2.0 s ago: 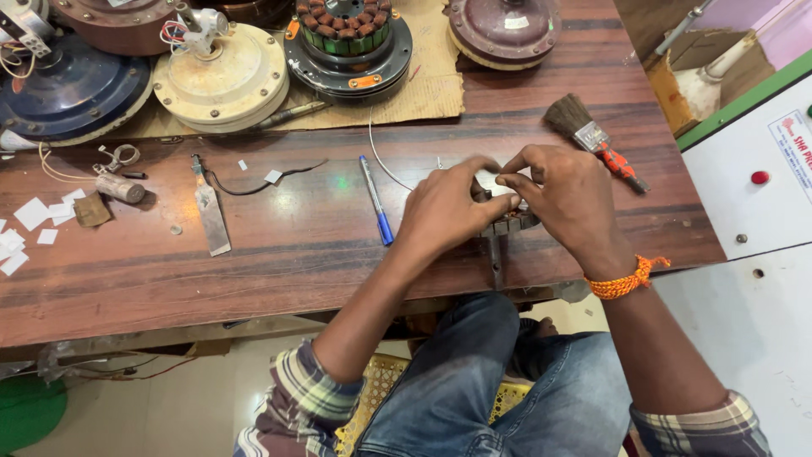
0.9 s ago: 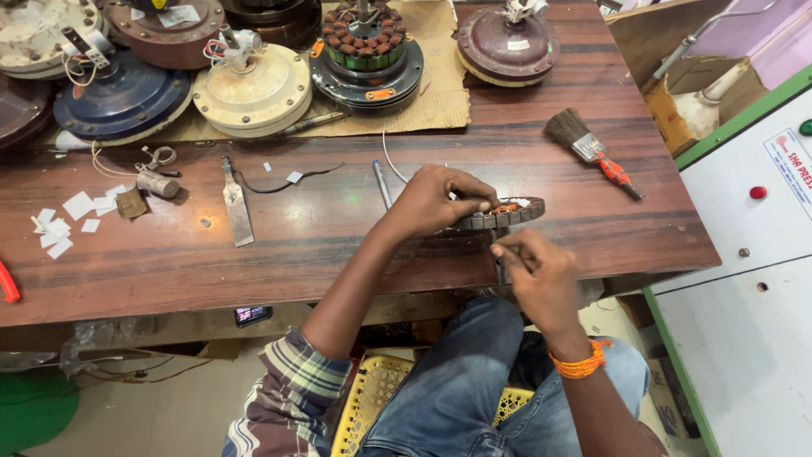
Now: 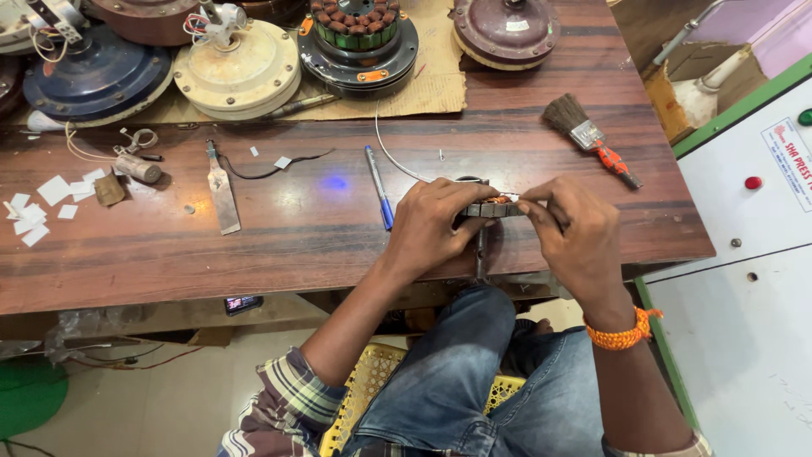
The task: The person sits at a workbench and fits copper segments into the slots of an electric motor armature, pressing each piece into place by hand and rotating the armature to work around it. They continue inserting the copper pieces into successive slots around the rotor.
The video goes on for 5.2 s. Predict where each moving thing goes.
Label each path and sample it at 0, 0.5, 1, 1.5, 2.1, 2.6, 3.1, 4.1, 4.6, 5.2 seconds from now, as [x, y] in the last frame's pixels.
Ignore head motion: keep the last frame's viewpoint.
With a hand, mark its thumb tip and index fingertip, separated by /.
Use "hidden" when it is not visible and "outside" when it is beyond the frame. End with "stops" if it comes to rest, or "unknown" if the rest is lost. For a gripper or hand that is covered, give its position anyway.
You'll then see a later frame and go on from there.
left hand: [481, 223]/[491, 193] [505, 188]/[489, 173] [476, 199]/[487, 192] [479, 197]/[489, 190] [492, 228]/[500, 199] [490, 212]/[501, 185] [501, 182]/[494, 163] [499, 219]/[498, 175] [484, 213]/[493, 178] [482, 217]/[494, 179]
right hand: [520, 202]/[531, 200] [504, 176]/[511, 169] [501, 210]/[507, 202] [481, 243]/[485, 238] [550, 238]/[553, 233] [527, 173]/[535, 168] [498, 159]/[512, 150] [507, 243]/[511, 237] [523, 206]/[528, 200] [523, 177]/[527, 173]

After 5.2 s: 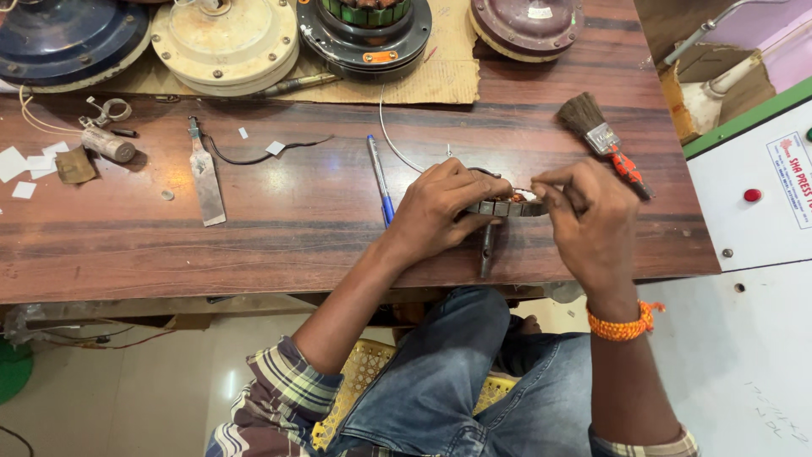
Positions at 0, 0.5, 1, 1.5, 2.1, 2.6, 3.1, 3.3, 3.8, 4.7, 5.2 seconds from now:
motor armature with copper windings and shaft: [501, 206] [502, 205] [485, 202] [497, 199] [499, 203] [499, 203] [500, 203] [499, 203] [502, 203] [493, 203] [503, 197]
left hand: [491, 223]/[509, 184] [514, 186]/[503, 175] [489, 193]/[498, 180] [494, 188]/[500, 177] [495, 221]/[503, 183] [494, 222]/[503, 185] [495, 223]/[499, 185] [495, 225]/[499, 185] [498, 224]/[498, 181] [491, 194]/[501, 183] [504, 212]/[508, 178]
right hand: [541, 185]/[545, 182] [517, 165]/[532, 159] [502, 209]/[509, 197] [495, 233]/[499, 229] [552, 224]/[564, 220] [538, 196]/[549, 192] [537, 200]/[547, 194] [537, 208]/[550, 204] [540, 192]/[553, 189] [512, 212]/[521, 204] [497, 248]/[501, 246]

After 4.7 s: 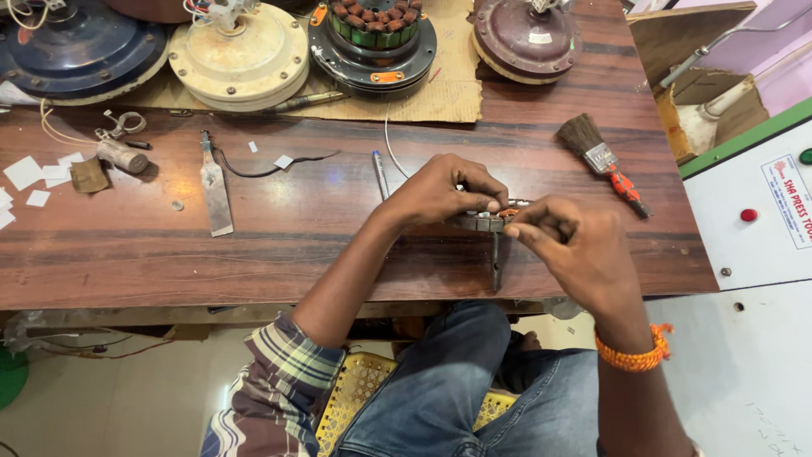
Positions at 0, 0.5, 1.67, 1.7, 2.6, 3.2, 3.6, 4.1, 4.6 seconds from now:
left hand: [493, 210]/[503, 200] [507, 229]/[510, 195] [519, 224]/[503, 194] [522, 217]/[502, 191] [500, 211]/[505, 199] [492, 238]/[506, 205] [494, 238]/[497, 202] [514, 215]/[497, 191] [486, 207]/[497, 198]
right hand: [514, 229]/[523, 221] [499, 264]/[503, 262] [521, 182]/[526, 178] [519, 182]/[523, 178] [494, 264]/[499, 261] [536, 239]/[550, 237] [529, 224]/[545, 223] [516, 186]/[529, 185] [511, 229]/[520, 223]

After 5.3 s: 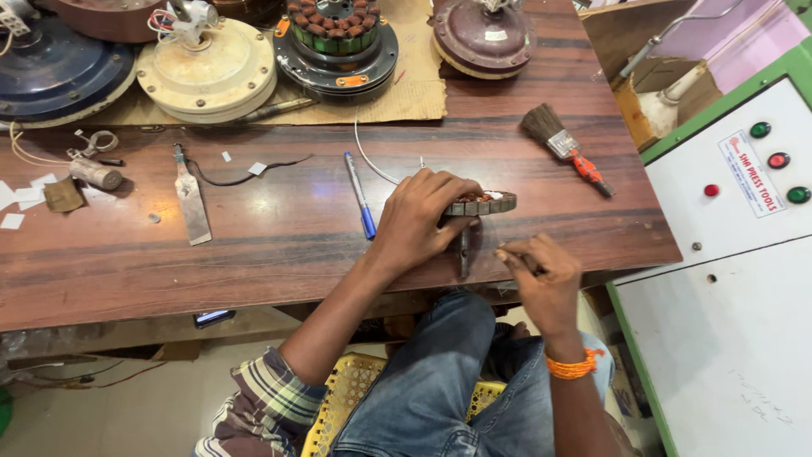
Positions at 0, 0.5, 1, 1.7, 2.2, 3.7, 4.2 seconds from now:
left hand: [470, 226]/[477, 191] [468, 221]/[474, 190] [478, 226]/[477, 192] [459, 194]/[469, 183] [462, 192]/[473, 181] [479, 196]/[462, 183] [474, 193]/[475, 176]
right hand: [504, 252]/[508, 246] [497, 206]/[506, 202] [499, 167]/[506, 166] [486, 212]/[488, 205] [478, 218]/[483, 210] [476, 173]/[491, 166] [481, 171]/[492, 165]

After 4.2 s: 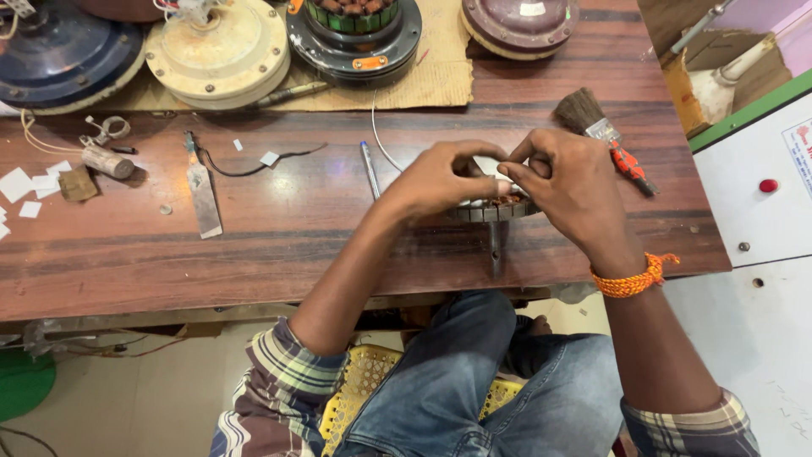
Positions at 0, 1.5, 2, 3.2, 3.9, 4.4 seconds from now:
motor armature with copper windings and shaft: [495, 206] [490, 195] [483, 188] [476, 195] [488, 205] [489, 203]
left hand: [497, 190]/[500, 170] [480, 185]/[487, 175] [478, 214]/[492, 173] [469, 217]/[477, 175] [483, 224]/[492, 186] [486, 226]/[491, 187]
right hand: [506, 167]/[519, 160] [482, 249]/[488, 246] [479, 244]/[482, 237] [511, 246]/[513, 240] [533, 208]/[538, 201] [534, 201]/[539, 195]

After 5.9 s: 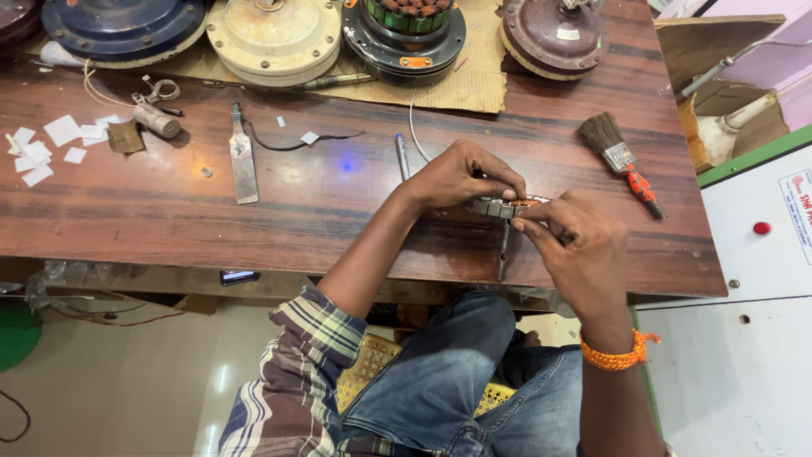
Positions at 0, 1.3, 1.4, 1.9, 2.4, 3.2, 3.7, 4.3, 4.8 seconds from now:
motor armature with copper windings and shaft: [505, 208] [516, 201] [516, 201] [516, 201] [516, 201] [526, 196] [521, 196] [505, 202] [507, 206]
left hand: [510, 198]/[524, 189] [260, 239]/[218, 225] [256, 237]/[227, 223] [246, 237]/[209, 220] [266, 276]/[267, 260] [550, 232]/[561, 181] [535, 216]/[548, 171] [505, 215]/[520, 186] [501, 220]/[516, 190]
right hand: [516, 222]/[527, 211] [531, 252]/[536, 249] [537, 257]/[537, 253] [534, 251]/[534, 247] [531, 250]/[530, 245] [530, 235]/[531, 239] [518, 236]/[525, 236] [548, 239]/[550, 232] [547, 215]/[549, 211]

